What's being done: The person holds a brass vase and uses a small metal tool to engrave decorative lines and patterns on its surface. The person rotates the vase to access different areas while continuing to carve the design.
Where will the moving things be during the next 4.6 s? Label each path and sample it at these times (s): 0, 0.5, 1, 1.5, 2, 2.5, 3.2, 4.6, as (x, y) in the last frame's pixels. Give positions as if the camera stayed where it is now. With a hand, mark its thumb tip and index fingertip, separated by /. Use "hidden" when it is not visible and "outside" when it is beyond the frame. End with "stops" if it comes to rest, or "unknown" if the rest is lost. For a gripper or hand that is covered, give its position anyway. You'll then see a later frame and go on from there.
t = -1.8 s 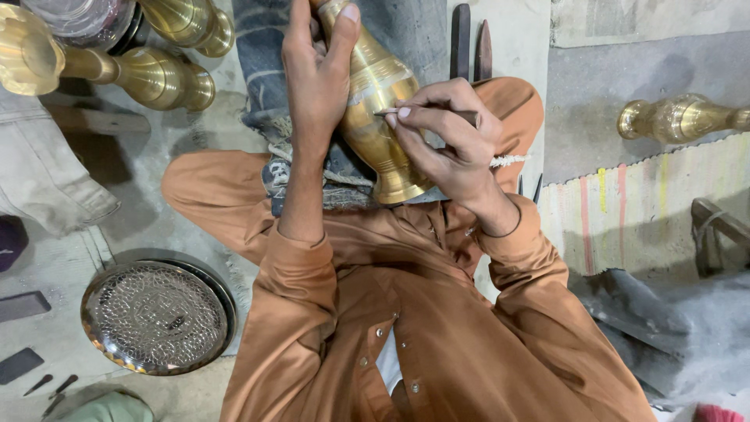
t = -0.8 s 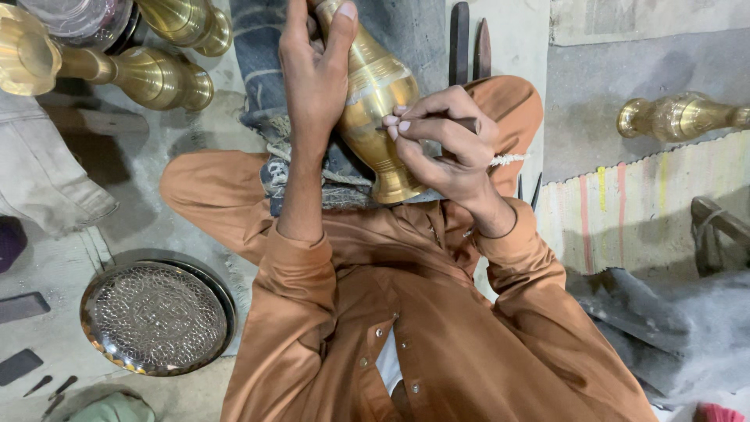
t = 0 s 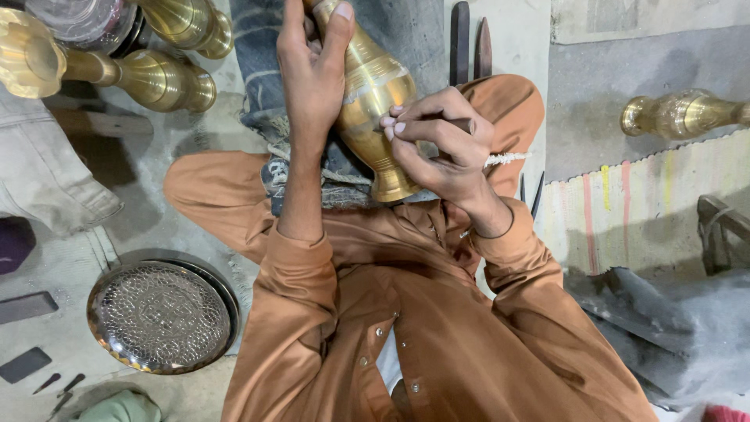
banded brass vase: (371, 91) (354, 95) (333, 102) (324, 108) (319, 112) (317, 113) (320, 112) (326, 112)
small metal engraving tool: (424, 124) (463, 118) (431, 137) (423, 144) (427, 148) (422, 141) (425, 139) (431, 152)
left hand: (343, 11)/(335, 3) (326, 37)/outside (306, 59)/outside (300, 63)/(257, 13) (290, 73)/(250, 24) (292, 74)/(249, 26) (293, 71)/(256, 27) (295, 67)/(256, 25)
right hand: (387, 127)/(398, 126) (440, 123)/(453, 111) (407, 141)/(431, 118) (400, 149)/(425, 124) (400, 156)/(411, 142) (394, 145)/(406, 139) (397, 143)/(407, 138) (402, 155)/(411, 153)

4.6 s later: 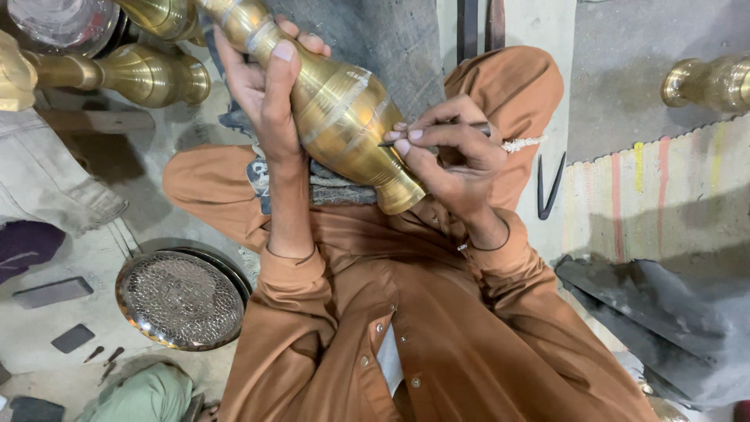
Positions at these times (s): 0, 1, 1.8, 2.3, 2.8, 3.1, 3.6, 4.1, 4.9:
banded brass vase: (322, 96) (333, 92) (353, 90) (357, 87) (364, 87) (368, 86) (369, 87) (369, 86) (350, 99)
small metal engraving tool: (434, 136) (440, 145) (455, 151) (464, 155) (461, 150) (463, 150) (464, 157) (462, 164) (451, 116)
left hand: (285, 50)/(242, 6) (291, 46)/(254, 6) (311, 36)/(283, 12) (317, 35)/(288, 4) (322, 33)/(312, 33) (322, 30)/(311, 47) (323, 37)/(313, 66) (324, 31)/(312, 52) (303, 36)/(281, 12)
right hand: (403, 140)/(412, 139) (410, 145)/(420, 149) (422, 153)/(436, 153) (429, 153)/(446, 153) (426, 146)/(442, 147) (425, 146)/(442, 149) (424, 153)/(439, 158) (419, 160)/(433, 165) (420, 122)/(433, 119)

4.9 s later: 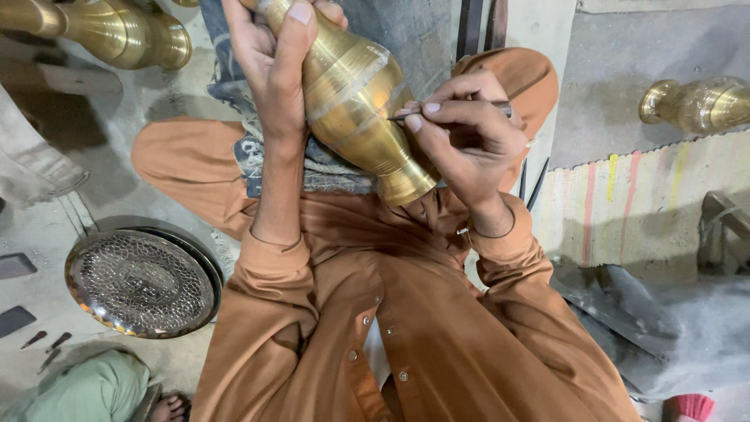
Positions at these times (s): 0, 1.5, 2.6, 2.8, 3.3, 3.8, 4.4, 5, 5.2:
banded brass vase: (346, 82) (349, 80) (358, 78) stops
small metal engraving tool: (448, 111) (448, 133) (455, 146) (455, 149) (458, 150) (452, 148) (452, 150) (450, 148) (452, 157)
left hand: (302, 9)/outside (308, 6)/outside (321, 5)/outside (322, 10)/outside (320, 2)/outside (325, 3)/outside (322, 10)/(314, 0) (322, 7)/(320, 9) (323, 5)/(311, 2)
right hand: (416, 114)/(430, 112) (417, 130)/(429, 131) (419, 141)/(434, 144) (417, 144)/(435, 147) (418, 142)/(439, 142) (411, 145)/(432, 144) (409, 146)/(428, 150) (411, 142)/(431, 146) (409, 148)/(425, 157)

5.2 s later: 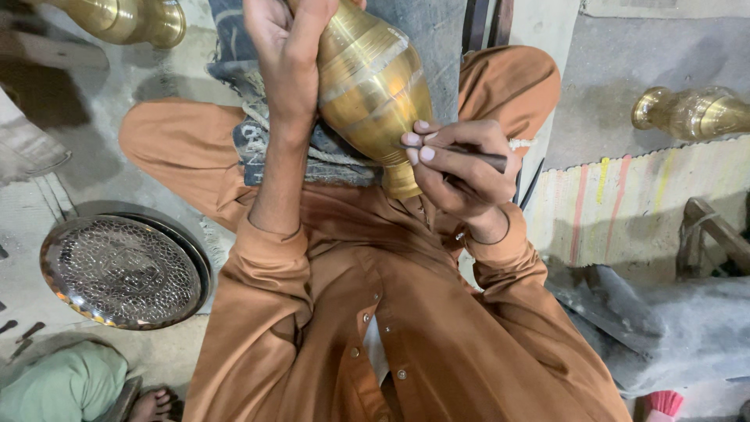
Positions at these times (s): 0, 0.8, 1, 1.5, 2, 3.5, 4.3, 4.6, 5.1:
banded brass vase: (361, 68) (364, 51) (359, 49) (351, 59) (351, 63) (343, 61) stops
small metal engraving tool: (452, 152) (467, 112) (465, 90) (440, 70) (439, 73) (439, 134) (439, 138) (436, 146) (433, 152)
right hand: (409, 142)/(426, 152) (443, 114)/(477, 87) (439, 95)/(465, 69) (409, 92)/(415, 79) (404, 91)/(415, 82) (407, 128)/(424, 127) (408, 132)/(426, 130) (404, 133)/(423, 136) (398, 140)/(416, 143)

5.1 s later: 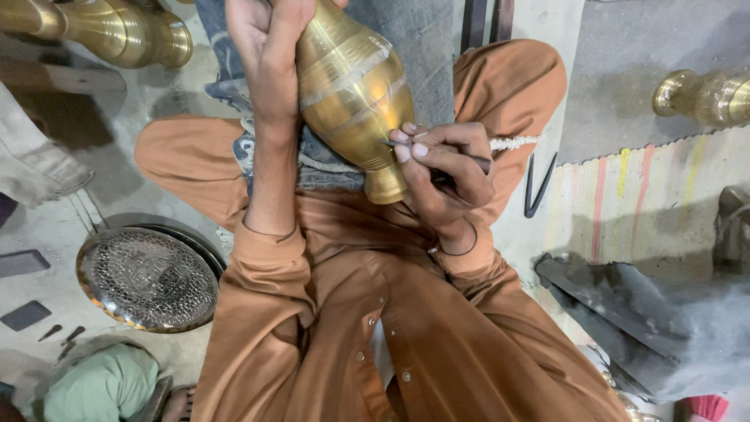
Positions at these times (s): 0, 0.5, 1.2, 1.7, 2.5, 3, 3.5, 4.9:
banded brass vase: (343, 73) (346, 74) (350, 77) (349, 72) (363, 55) (368, 52) (373, 57) (353, 68)
small metal engraving tool: (436, 152) (439, 153) (437, 159) (434, 159) (454, 117) (430, 61) (421, 59) (407, 63)
right hand: (400, 142)/(418, 145) (408, 143)/(424, 146) (402, 147)/(423, 152) (402, 143)/(424, 154) (431, 123)/(458, 94) (392, 92)/(395, 75) (390, 83)/(394, 67) (383, 101)/(385, 85)

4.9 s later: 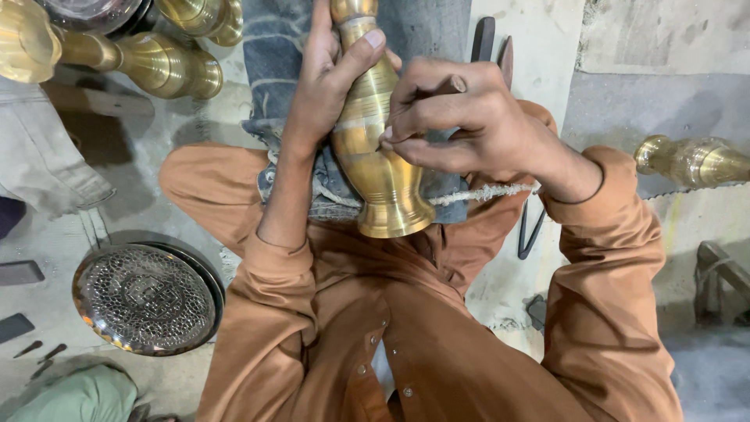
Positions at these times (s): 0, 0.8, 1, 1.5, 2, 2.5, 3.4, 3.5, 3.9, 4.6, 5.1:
small metal engraving tool: (420, 115) (411, 117) (409, 117) (414, 108) (455, 160) (441, 129) (443, 131) (443, 128) (444, 129) (444, 148) (442, 147)
left hand: (373, 39)/outside (359, 44)/outside (361, 45)/outside (335, 29)/(347, 6) (316, 56)/(286, 23) (322, 55)/(278, 16) (321, 55)/(280, 19) (321, 55)/(279, 18) (319, 53)/(278, 17) (319, 57)/(273, 22) (317, 53)/(280, 16)
right hand: (395, 146)/(398, 132) (402, 160)/(408, 145) (398, 155)/(398, 142) (410, 134)/(409, 122) (427, 164)/(441, 156) (405, 139)/(417, 131) (407, 139)/(421, 132) (407, 138)/(420, 129) (408, 139)/(422, 132) (408, 152)/(420, 145) (409, 150)/(421, 145)

